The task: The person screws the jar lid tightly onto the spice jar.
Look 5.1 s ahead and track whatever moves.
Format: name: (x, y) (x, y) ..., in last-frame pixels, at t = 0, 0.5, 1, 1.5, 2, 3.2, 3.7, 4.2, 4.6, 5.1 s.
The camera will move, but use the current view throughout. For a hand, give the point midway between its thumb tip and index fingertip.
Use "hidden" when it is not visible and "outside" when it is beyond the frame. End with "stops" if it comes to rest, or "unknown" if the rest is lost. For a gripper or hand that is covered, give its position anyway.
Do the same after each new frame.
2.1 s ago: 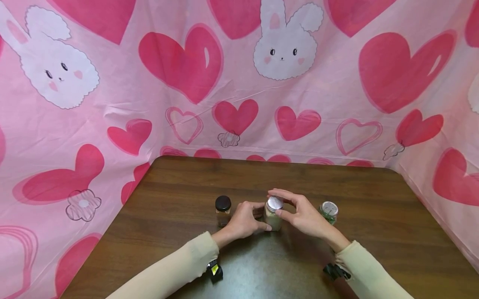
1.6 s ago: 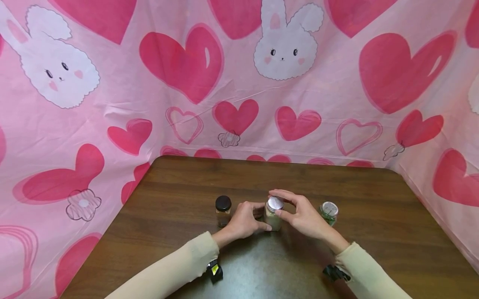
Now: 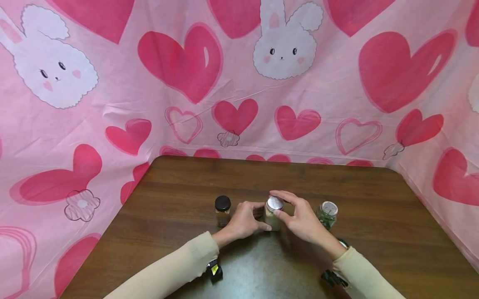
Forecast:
right hand: (272, 204) (273, 205) (273, 205) (272, 205) (273, 204) (280, 207) (282, 209) (283, 211) (285, 212) (288, 215)

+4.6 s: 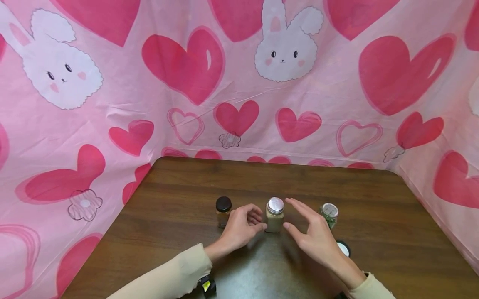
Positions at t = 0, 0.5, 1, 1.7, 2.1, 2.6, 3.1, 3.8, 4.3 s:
left hand: (265, 223) (268, 227) (277, 233) (291, 238) (297, 241) (301, 243) (307, 243) (310, 237) (313, 234)
right hand: (286, 213) (289, 215) (293, 221) (298, 227) (300, 228) (305, 229) (309, 232) (315, 233) (322, 235)

